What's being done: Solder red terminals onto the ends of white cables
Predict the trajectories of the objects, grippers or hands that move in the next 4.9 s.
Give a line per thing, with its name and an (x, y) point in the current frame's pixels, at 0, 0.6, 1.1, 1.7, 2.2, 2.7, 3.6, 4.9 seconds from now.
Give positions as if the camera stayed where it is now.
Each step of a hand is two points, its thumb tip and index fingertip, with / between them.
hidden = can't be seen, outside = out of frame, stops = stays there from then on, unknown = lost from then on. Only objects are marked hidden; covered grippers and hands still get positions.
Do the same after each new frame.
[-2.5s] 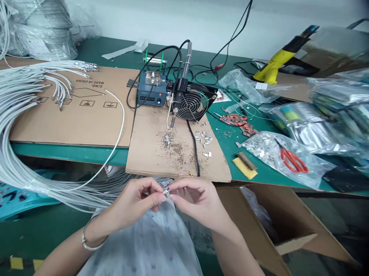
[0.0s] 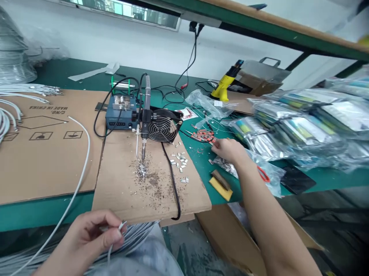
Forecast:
white cable: hidden (104, 217) (106, 203) (106, 203) (105, 201) (106, 202) (106, 202) (105, 205)
red terminal with metal plug: hidden (165, 164) (146, 164) stops
right hand: (214, 147)/(216, 149) (165, 166)/(164, 161) (145, 166)/(144, 163) stops

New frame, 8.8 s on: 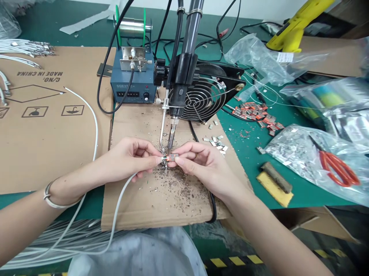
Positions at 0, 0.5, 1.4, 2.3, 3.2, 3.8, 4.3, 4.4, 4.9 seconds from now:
white cable: (115, 212) (116, 212) outside hidden hidden hidden hidden hidden hidden
white cable: (95, 149) (95, 149) (95, 149) (111, 140) (175, 209) (140, 260) (137, 268) (138, 267) (124, 270)
red terminal with metal plug: (172, 157) (171, 158) outside hidden hidden hidden hidden hidden hidden
left hand: (165, 160)/(159, 162) (164, 161)/(159, 163) outside (61, 207)/(63, 176) unknown
right hand: (174, 159)/(173, 155) (174, 162)/(173, 158) outside unknown

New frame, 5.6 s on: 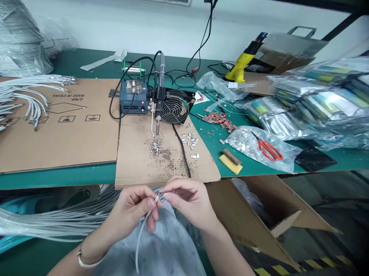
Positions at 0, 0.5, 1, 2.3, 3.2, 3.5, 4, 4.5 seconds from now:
white cable: (138, 242) (135, 242) (128, 249) (147, 233) (137, 234) (145, 225) (120, 241) (130, 234)
left hand: (157, 199)/(158, 207) (160, 198)/(158, 209) (155, 200)/(159, 200) (160, 196)/(162, 196) (156, 198)/(155, 201) (161, 197)/(154, 198) (157, 197)/(153, 206) (155, 200)/(157, 209)
right hand: (164, 193)/(162, 191) (160, 193)/(155, 196) (163, 196)/(165, 200) (157, 190)/(159, 194) (158, 194)/(162, 196) (159, 189)/(161, 192) (157, 197)/(157, 194) (162, 193)/(167, 196)

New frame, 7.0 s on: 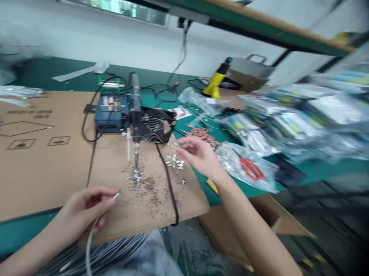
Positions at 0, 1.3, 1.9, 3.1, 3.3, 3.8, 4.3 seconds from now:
white cable: (89, 242) (100, 220) (102, 217) (97, 219) (93, 221) stops
red terminal with metal plug: (176, 145) (140, 169) stops
left hand: (119, 196)/(119, 196) (132, 172)/(135, 175) (133, 173)/(136, 176) (132, 174)/(132, 178) (133, 173)/(132, 179) (134, 173)/(134, 177) (133, 173)/(133, 176)
right hand: (174, 148)/(174, 147) (139, 170)/(140, 170) stops

